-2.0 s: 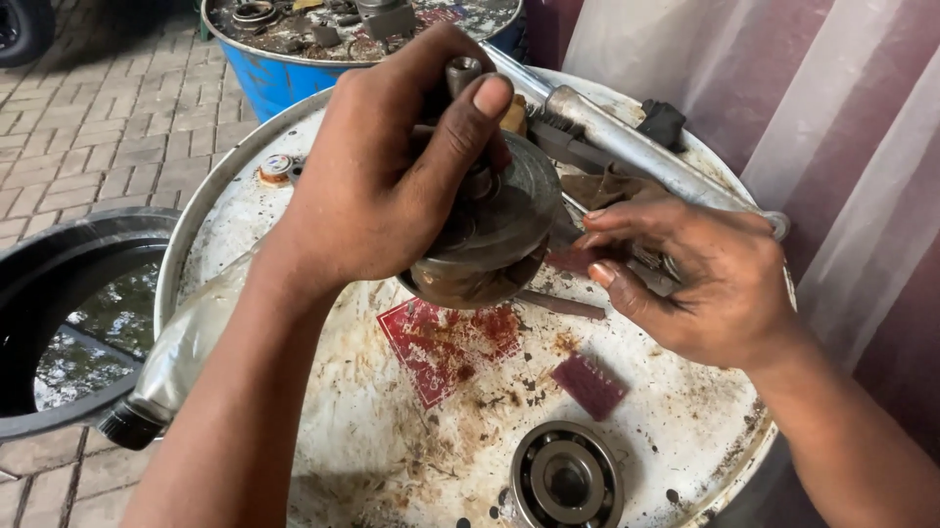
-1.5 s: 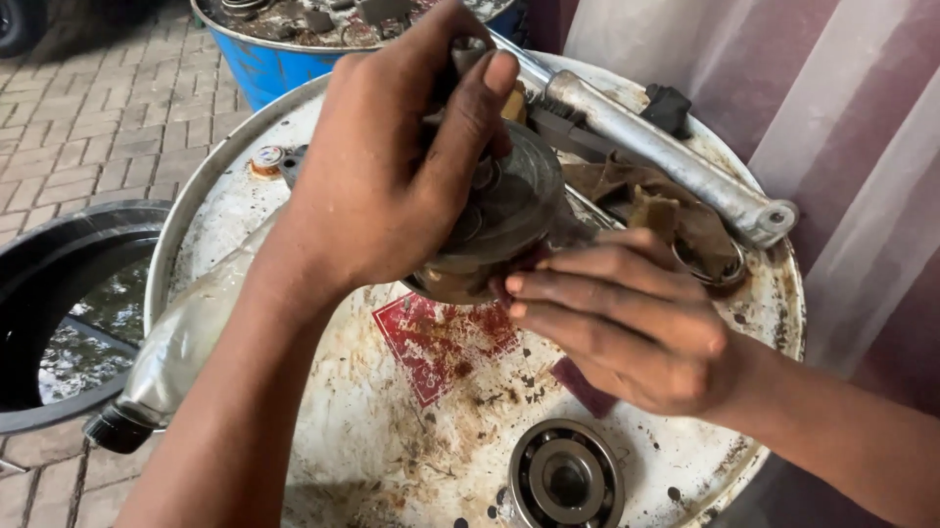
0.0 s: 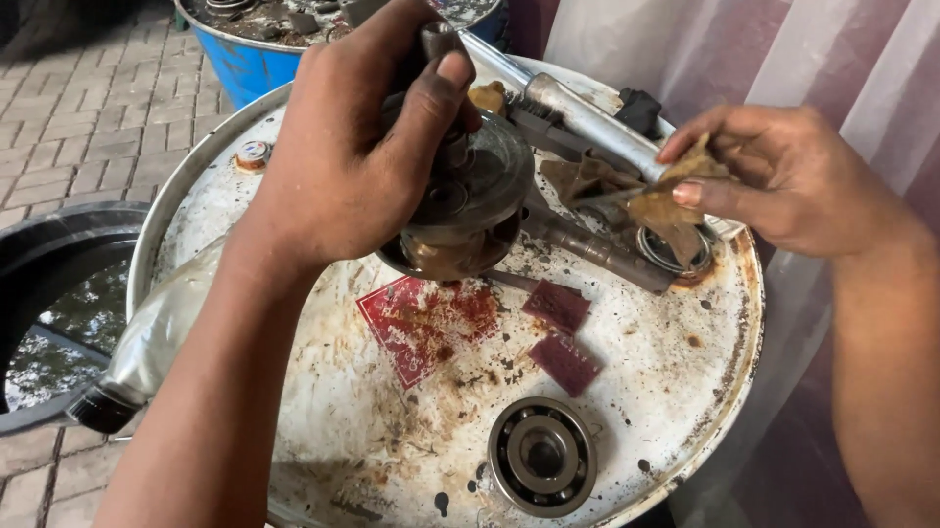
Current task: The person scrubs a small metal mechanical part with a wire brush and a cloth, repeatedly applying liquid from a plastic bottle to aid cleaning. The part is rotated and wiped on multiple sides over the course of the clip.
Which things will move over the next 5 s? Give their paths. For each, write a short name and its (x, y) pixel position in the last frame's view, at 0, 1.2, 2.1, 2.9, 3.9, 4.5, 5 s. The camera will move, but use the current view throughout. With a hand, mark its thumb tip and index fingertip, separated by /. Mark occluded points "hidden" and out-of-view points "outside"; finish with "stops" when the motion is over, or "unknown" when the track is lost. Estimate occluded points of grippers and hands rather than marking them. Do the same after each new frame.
metal crankshaft assembly: (463, 183) (469, 178) (479, 178) (504, 174) (524, 169) (502, 135) (465, 145)
dirty yellow sponge cloth: (488, 98) hidden (570, 204) (580, 238) (678, 35) outside (590, 135)
small yellow-brown rag scrap: (676, 194) (597, 183) stops
left hand: (455, 62)/(446, 93) (463, 54)/(450, 88) (474, 53)/(448, 90) (515, 71)/(488, 104) (540, 117)/(549, 119) (510, 66)/(490, 89) (492, 66)/(446, 74)

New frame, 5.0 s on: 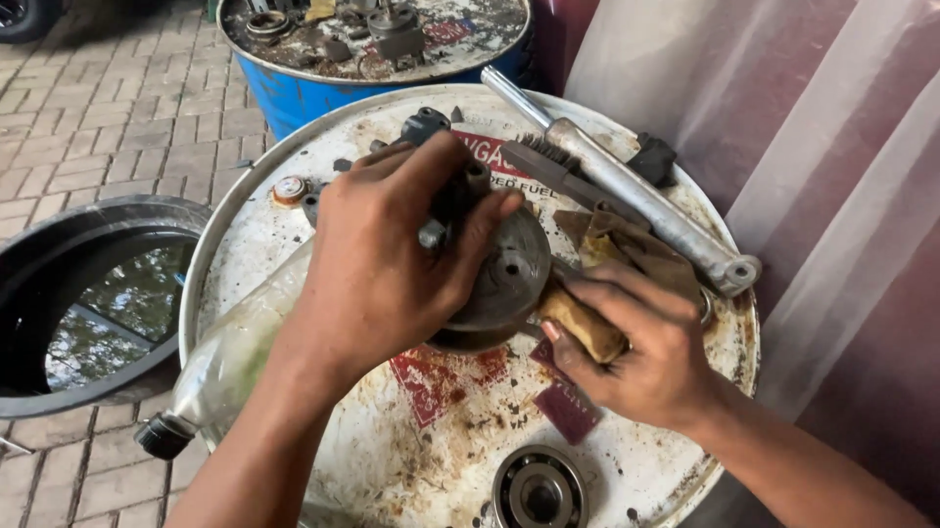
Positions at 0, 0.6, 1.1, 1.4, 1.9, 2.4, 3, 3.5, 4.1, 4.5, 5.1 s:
metal crankshaft assembly: (485, 267) (486, 269) (494, 267) (490, 263) (486, 265) (472, 255) (481, 268) (508, 271) (496, 262) (512, 268) (488, 268)
dirty yellow sponge cloth: (582, 318) (618, 267) (559, 393) (546, 286) (544, 353) (542, 356) (591, 303) (552, 373) (585, 316) (563, 351) (616, 322)
left hand: (511, 205)/(472, 207) (502, 184)/(473, 200) (506, 179)/(478, 206) (496, 179)/(469, 204) (496, 176)/(467, 196) (474, 160)/(428, 197) (495, 202)/(475, 201) (522, 198)/(497, 208) (508, 180)/(477, 208) (526, 186)/(498, 202) (498, 207)/(477, 215)
right hand: (546, 337)/(559, 292) (603, 280)/(600, 249) (567, 410)/(555, 364) (540, 306)/(546, 301) (531, 348)/(529, 333) (531, 358)/(517, 337) (552, 307)/(577, 272) (520, 351)/(517, 330) (551, 320)/(578, 284) (522, 344)/(521, 327) (609, 339)/(609, 300)

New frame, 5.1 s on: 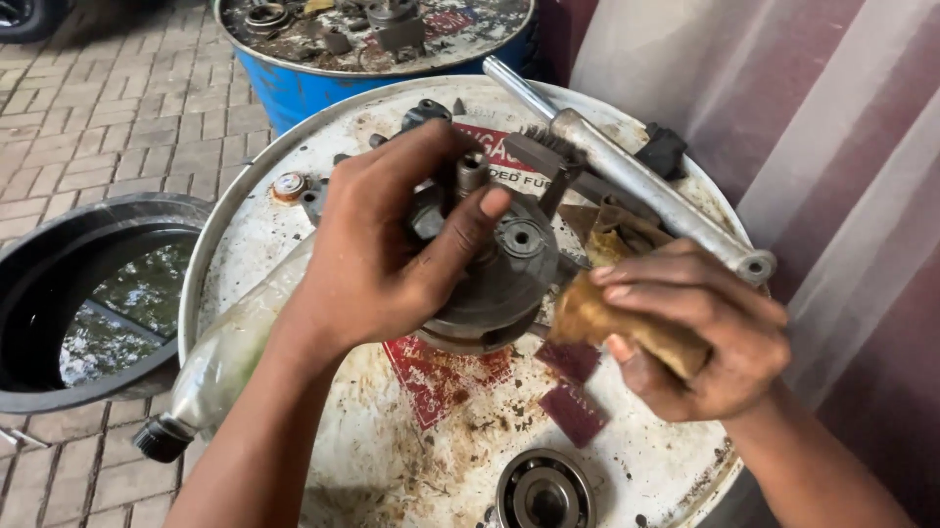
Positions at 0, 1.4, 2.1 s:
metal crankshaft assembly: (488, 267) (476, 272) (471, 293)
dirty yellow sponge cloth: (624, 323) (580, 329) (561, 343)
left hand: (497, 202)/(476, 211) (504, 196)/(459, 219) (482, 198)/(443, 231)
right hand: (616, 341)/(617, 299) (558, 337)/(567, 304) (527, 353)/(560, 319)

